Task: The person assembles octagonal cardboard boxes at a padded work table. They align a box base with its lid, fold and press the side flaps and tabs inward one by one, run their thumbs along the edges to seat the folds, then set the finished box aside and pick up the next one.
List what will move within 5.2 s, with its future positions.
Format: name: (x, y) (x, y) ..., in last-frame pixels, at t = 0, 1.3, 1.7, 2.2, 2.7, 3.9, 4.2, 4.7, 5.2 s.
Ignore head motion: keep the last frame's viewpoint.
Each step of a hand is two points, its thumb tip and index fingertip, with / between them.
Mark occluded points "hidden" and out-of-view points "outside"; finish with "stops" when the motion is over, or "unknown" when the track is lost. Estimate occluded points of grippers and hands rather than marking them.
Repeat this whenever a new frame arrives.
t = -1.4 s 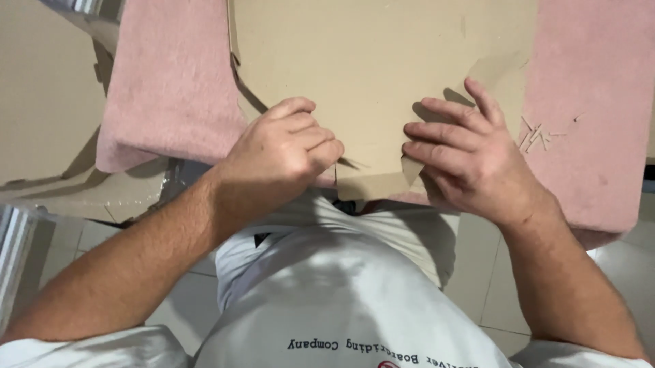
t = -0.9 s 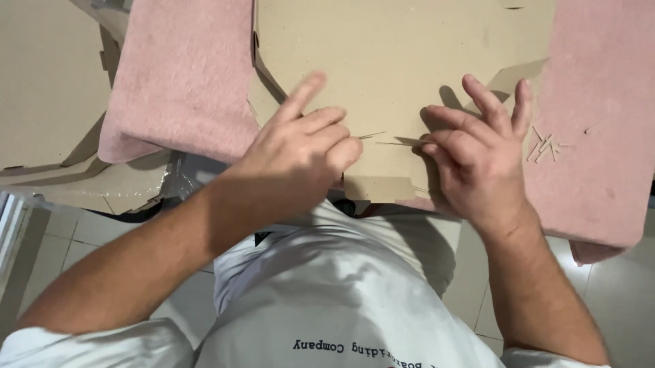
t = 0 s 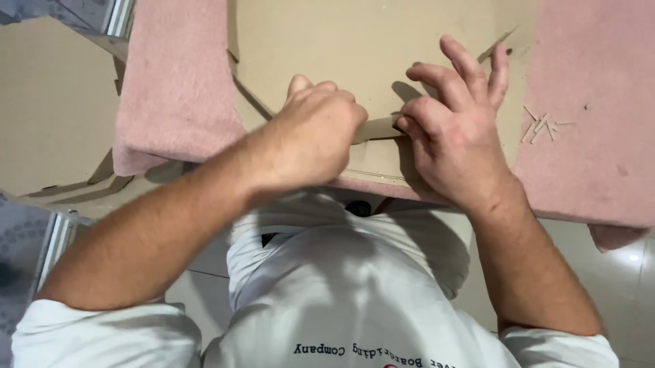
octagonal cardboard box base: (363, 46) (366, 67) (355, 67) (358, 60) (354, 58) (345, 34) (376, 57) (356, 59) (366, 57)
left hand: (317, 135)/(347, 154) (305, 168)/(343, 125) (340, 157)/(323, 153) (312, 148)/(320, 163) (338, 117)/(313, 96) (384, 110)/(385, 113) (306, 141)/(315, 131) (351, 152)/(340, 155) (335, 124)/(348, 123)
right hand: (403, 111)/(409, 118) (423, 137)/(430, 146) (423, 194)/(412, 139) (401, 146)/(410, 146) (397, 126)/(403, 139) (396, 140)/(389, 152) (512, 150)/(586, 127) (430, 146)/(421, 143) (414, 135)/(433, 128)

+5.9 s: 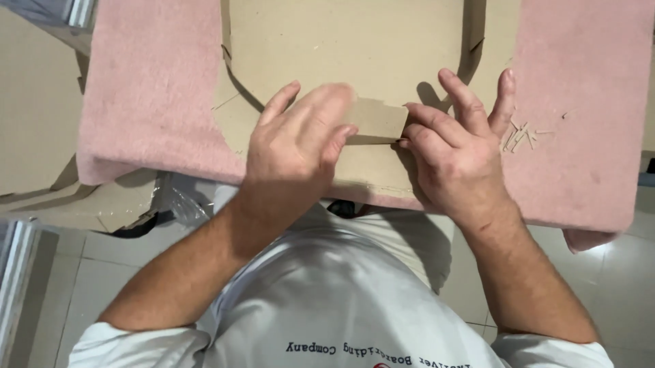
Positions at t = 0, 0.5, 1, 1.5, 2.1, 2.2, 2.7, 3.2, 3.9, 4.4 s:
octagonal cardboard box base: (350, 46) (353, 38) (381, 35) (366, 39) (333, 49) (338, 53) (352, 78) (352, 78) (343, 147) (372, 149)
octagonal cardboard box lid: outside outside outside outside outside (615, 92) hidden hidden (402, 62) (403, 59)
left hand: (347, 126)/(345, 96) (368, 143)/(359, 148) (407, 119)/(389, 139) (373, 142)/(382, 144) (304, 163)/(306, 165) (309, 171)/(307, 165) (297, 126)/(282, 96) (242, 59)/(241, 26) (277, 52)/(275, 64) (290, 37)/(241, 1)
right hand: (402, 126)/(408, 133) (394, 114)/(407, 119) (406, 136)/(399, 159) (411, 131)/(408, 137) outside (584, 148)/(594, 131) unknown

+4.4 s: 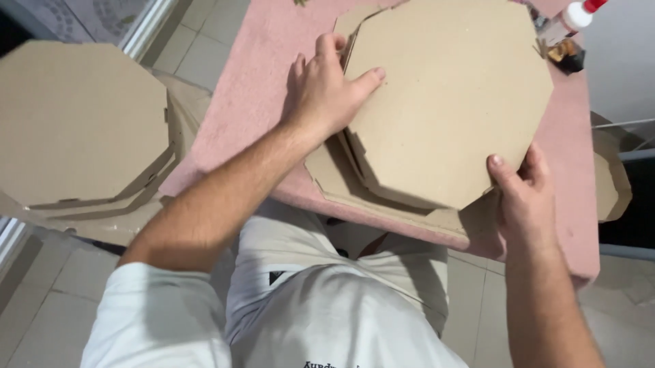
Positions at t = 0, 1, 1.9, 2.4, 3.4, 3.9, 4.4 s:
octagonal cardboard box base: (409, 169) (478, 235) (506, 262) (494, 246) (484, 245) (466, 242) (493, 263)
octagonal cardboard box lid: (448, 100) (492, 277) (530, 307) (521, 294) (506, 288) (478, 284) (530, 313)
left hand: (381, 73)/(346, 47) (431, 257)/(454, 236) (423, 292)/(431, 239) (450, 269)/(462, 222) (437, 262)/(448, 221) (404, 255)/(409, 213) (478, 284)/(503, 249)
right hand: (496, 160)/(514, 130) (526, 290)/(564, 271) (573, 330)/(622, 305) (564, 316)/(583, 298) (566, 307)/(572, 280) (548, 328)/(548, 292) (547, 326)/(579, 291)

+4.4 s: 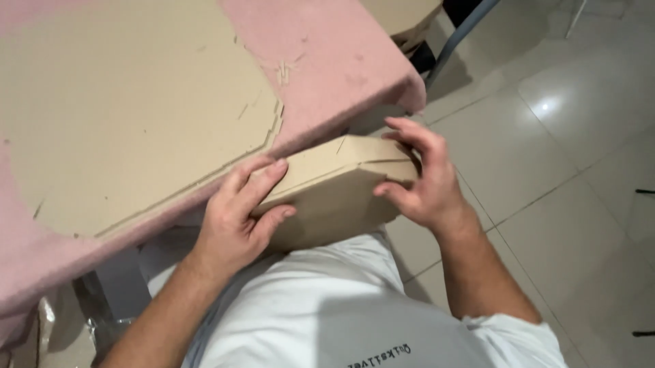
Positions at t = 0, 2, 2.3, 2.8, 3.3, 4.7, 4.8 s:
octagonal cardboard box base: (327, 164) outside outside hidden hidden hidden hidden
octagonal cardboard box lid: (330, 204) outside outside hidden hidden hidden hidden
left hand: (291, 210)/(279, 164) outside outside (37, 225)/(33, 210) (92, 216)/(70, 209) (99, 219)/(36, 191) (94, 217)/(37, 190)
right hand: (377, 191)/(395, 130) (300, 151)/(285, 155) (281, 205)/(269, 189) (218, 287)/(200, 261) (196, 178)/(146, 79) (301, 234)/(301, 228) (209, 240)/(220, 238)

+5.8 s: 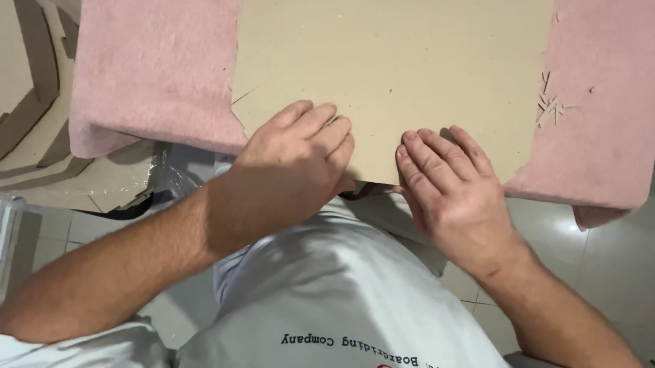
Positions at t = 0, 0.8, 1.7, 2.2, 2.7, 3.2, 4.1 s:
flat die-cut cardboard sheet: (389, 66) (388, 52) (383, 42) (411, 36) (433, 38) (411, 37) (392, 38)
left hand: (362, 176)/(345, 141) (353, 119)/(339, 109) (338, 118)/(343, 123) (387, 110)/(356, 90) (418, 138)/(410, 49) (370, 136)/(359, 41) (306, 141)/(326, 118)
right hand: (396, 176)/(396, 153) (401, 134)/(403, 103) (398, 145)/(408, 129) (401, 112)/(436, 108) (438, 132)/(470, 119) (441, 140)/(469, 116) (401, 164)/(395, 141)

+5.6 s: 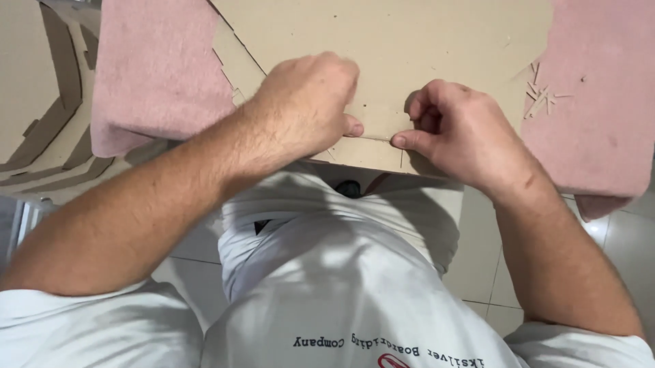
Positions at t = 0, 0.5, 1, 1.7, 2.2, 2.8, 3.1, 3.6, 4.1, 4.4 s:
flat die-cut cardboard sheet: (384, 41) (395, 35) (404, 28) (382, 29) (411, 35) (372, 32) (351, 58) (376, 32) (378, 26) (371, 27)
left hand: (367, 135)/(341, 102) (376, 141)/(362, 77) (395, 129)/(370, 137) (352, 120)/(352, 133) (405, 147)/(387, 72) (393, 135)/(384, 114) (376, 167)/(361, 171) (363, 157)/(339, 127) (371, 135)/(360, 90) (377, 109)/(339, 123)
right hand: (394, 143)/(411, 117) (425, 127)/(436, 109) (477, 117)/(480, 82) (387, 119)/(394, 120) (447, 128)/(458, 98) (478, 133)/(492, 76) (461, 157)/(475, 131) (404, 144)/(407, 126) (404, 148)/(430, 106) (409, 131)/(424, 121)

